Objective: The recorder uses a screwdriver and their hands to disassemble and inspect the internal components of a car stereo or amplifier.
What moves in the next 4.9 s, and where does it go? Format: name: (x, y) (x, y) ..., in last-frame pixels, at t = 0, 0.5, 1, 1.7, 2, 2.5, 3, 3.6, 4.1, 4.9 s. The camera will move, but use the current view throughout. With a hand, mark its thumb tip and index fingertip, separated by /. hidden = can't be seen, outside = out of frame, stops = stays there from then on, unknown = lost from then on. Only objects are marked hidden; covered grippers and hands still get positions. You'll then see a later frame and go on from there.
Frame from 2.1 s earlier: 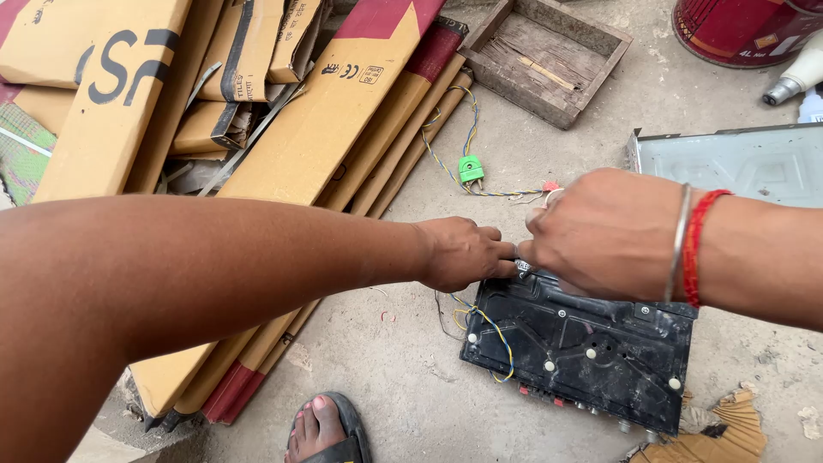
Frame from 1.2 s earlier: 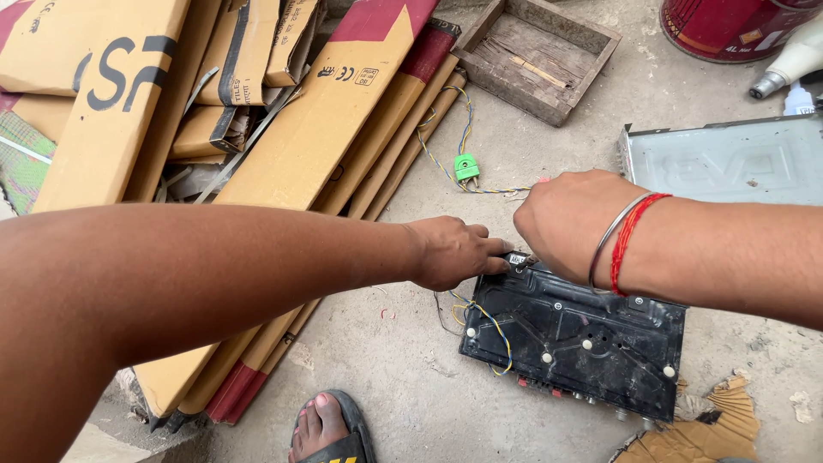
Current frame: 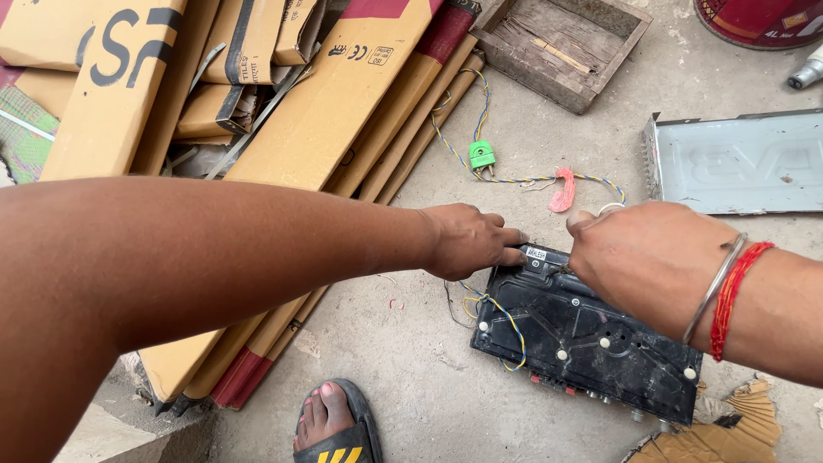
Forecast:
screwdriver with dark blue handle: (566, 269) (564, 257) (570, 252) (563, 252) (564, 251) (566, 250) (579, 233) (587, 241) (573, 249) (590, 234)
right hand: (601, 258)/(599, 243) (606, 253)/(611, 247) (628, 243)/(633, 243) (589, 240)/(575, 220) (579, 250)/(568, 244) (594, 250)/(614, 233) (589, 247)/(630, 224) (632, 229)/(634, 231) (622, 239)/(602, 231) (634, 226)/(623, 215)

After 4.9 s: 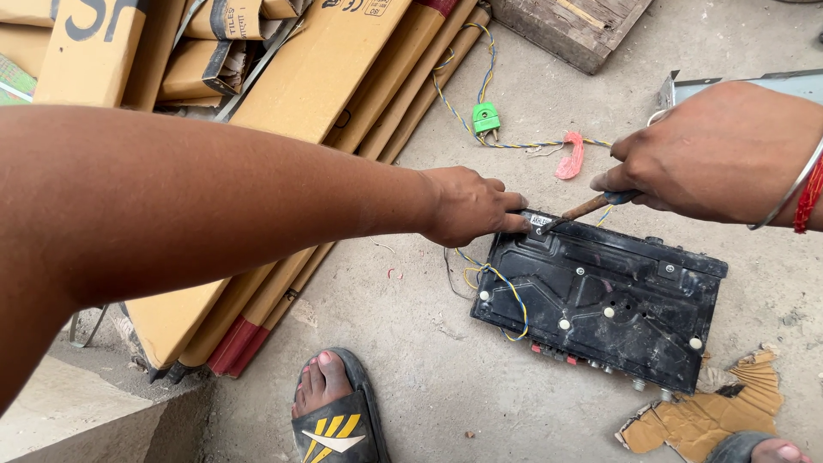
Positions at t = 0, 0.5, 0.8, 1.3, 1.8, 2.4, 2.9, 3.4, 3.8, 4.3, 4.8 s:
screwdriver with dark blue handle: (595, 203) (556, 222) (549, 222) (551, 222) (554, 223) (529, 229) (537, 233) hidden hidden hidden hidden
left hand: (474, 226)/(529, 230) (476, 228)/(526, 227) (473, 225)/(525, 228) (472, 219)/(532, 221) (471, 228)/(516, 229) (429, 247)/(435, 244) (456, 244)/(463, 244) (461, 243)/(461, 242) (446, 253)/(449, 248) stops
right hand: (642, 194)/(630, 183) (597, 219)/(608, 216) (571, 201)/(575, 193) (550, 216)/(565, 216) (611, 218)/(565, 190) (569, 216)/(557, 203) (551, 211)/(555, 210) (542, 226)/(540, 222) (540, 218)/(542, 215) (546, 212)/(544, 210) (564, 213)/(552, 211)

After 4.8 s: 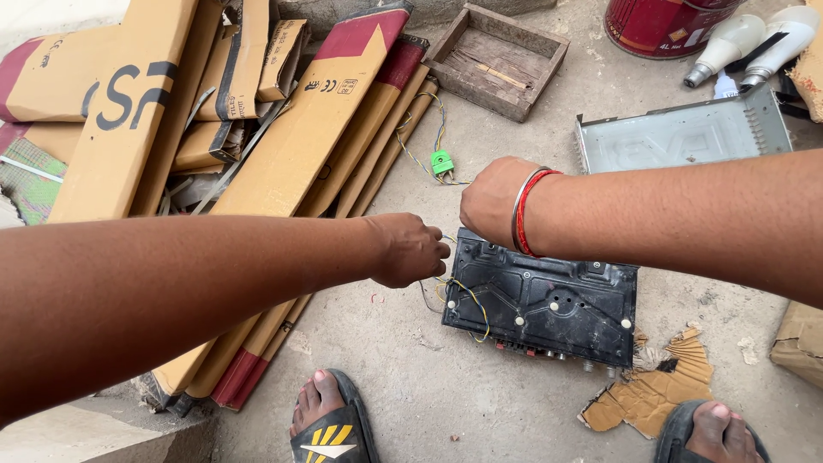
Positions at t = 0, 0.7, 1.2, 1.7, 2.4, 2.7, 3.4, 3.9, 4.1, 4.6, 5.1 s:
left hand: (418, 274)/(426, 271) (414, 274)/(421, 270) (427, 272)/(434, 271) (454, 268)/(457, 267) (465, 270)/(468, 266) (443, 274)/(463, 273) (451, 266)/(456, 272) (449, 266)/(467, 269) (451, 276)/(464, 280) (442, 271)/(455, 275) (452, 277)/(462, 269)
right hand: (510, 225)/(502, 226) (493, 241)/(487, 237) (505, 223)/(503, 215) (485, 245)/(481, 241) (497, 248)/(493, 235) (515, 234)/(500, 221) (492, 239)/(497, 233) (533, 221)/(524, 209) (517, 237)/(499, 227) (508, 234)/(509, 223) (496, 220)/(484, 214)

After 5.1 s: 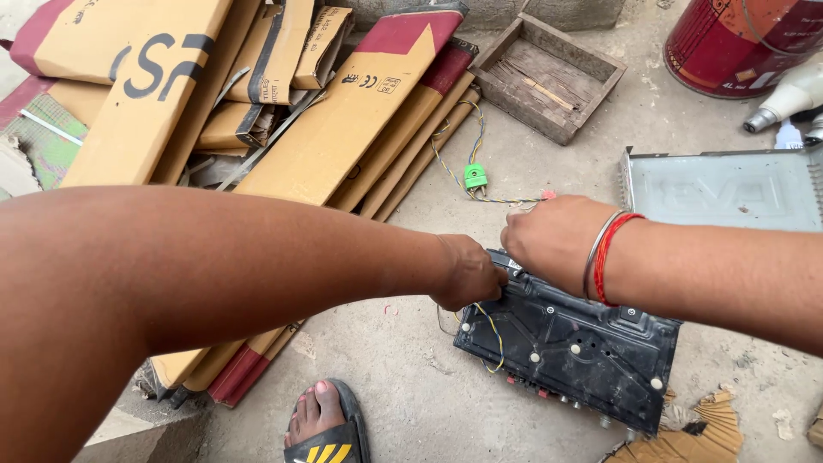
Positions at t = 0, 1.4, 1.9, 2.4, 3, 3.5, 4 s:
black stereo chassis: (567, 340) (645, 362) (644, 379) (652, 381) (655, 376) (658, 374) (662, 375)
left hand: (476, 299)/(487, 291) (591, 354)/(552, 280) (575, 354)/(559, 282) (579, 356)/(565, 286) (580, 352)/(564, 283) (587, 354)/(575, 282) (589, 355)/(572, 276)
right hand: (537, 252)/(523, 243) (598, 278)/(590, 278) (610, 302)/(610, 305) (627, 301)/(614, 293) (628, 318)/(607, 307) (639, 302)/(613, 285) (657, 313)/(635, 301)

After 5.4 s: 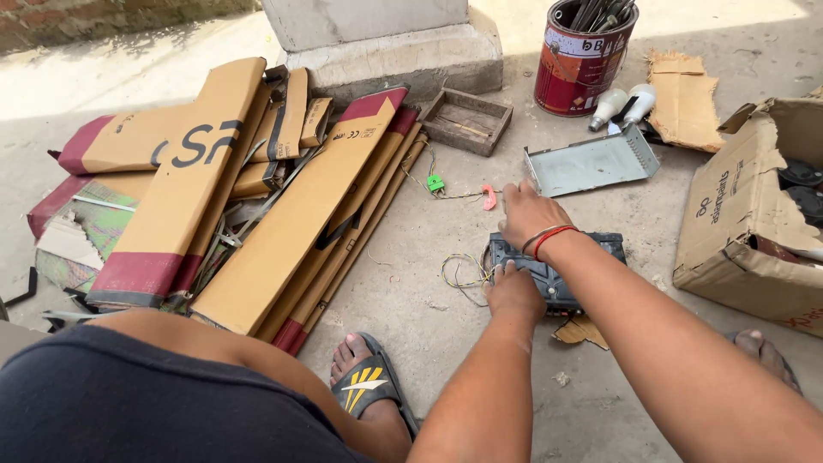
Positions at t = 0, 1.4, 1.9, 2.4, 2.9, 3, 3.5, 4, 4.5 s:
black stereo chassis: (557, 270) (581, 260) (563, 235) (551, 235) (552, 236) (558, 236) (560, 232) (551, 271) (552, 272)
screwdriver with dark blue handle: hidden (528, 205) (518, 200) (506, 196) (511, 195) (515, 192) (513, 205) (512, 216) (510, 228)
left hand: (531, 295)/(524, 270) (529, 196)/(524, 192) (525, 192)/(507, 189) (491, 188)/(489, 189) (518, 181)/(520, 175) (520, 172)/(527, 173) (532, 184)/(556, 183) (518, 214)/(532, 213) (511, 218)/(522, 214)
right hand: (507, 229)/(513, 200) (521, 216)/(525, 213) (528, 224)/(534, 191) (502, 229)/(522, 194) (509, 222)/(530, 197) (514, 221)/(535, 198) (519, 214)/(538, 191) (511, 250)/(533, 232) (512, 251)/(532, 231)

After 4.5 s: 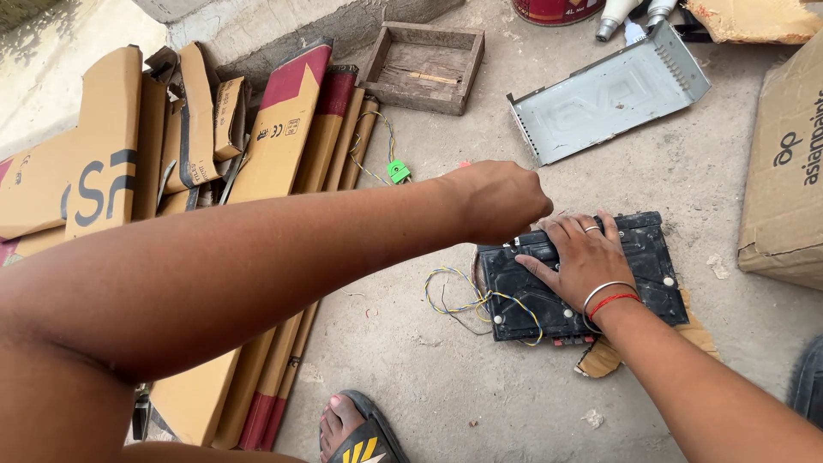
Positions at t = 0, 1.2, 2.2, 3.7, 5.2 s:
left hand: (510, 230)/(524, 219) (535, 215)/(541, 211) (538, 230)/(557, 240) (535, 248)/(556, 232) (530, 221)/(533, 211)

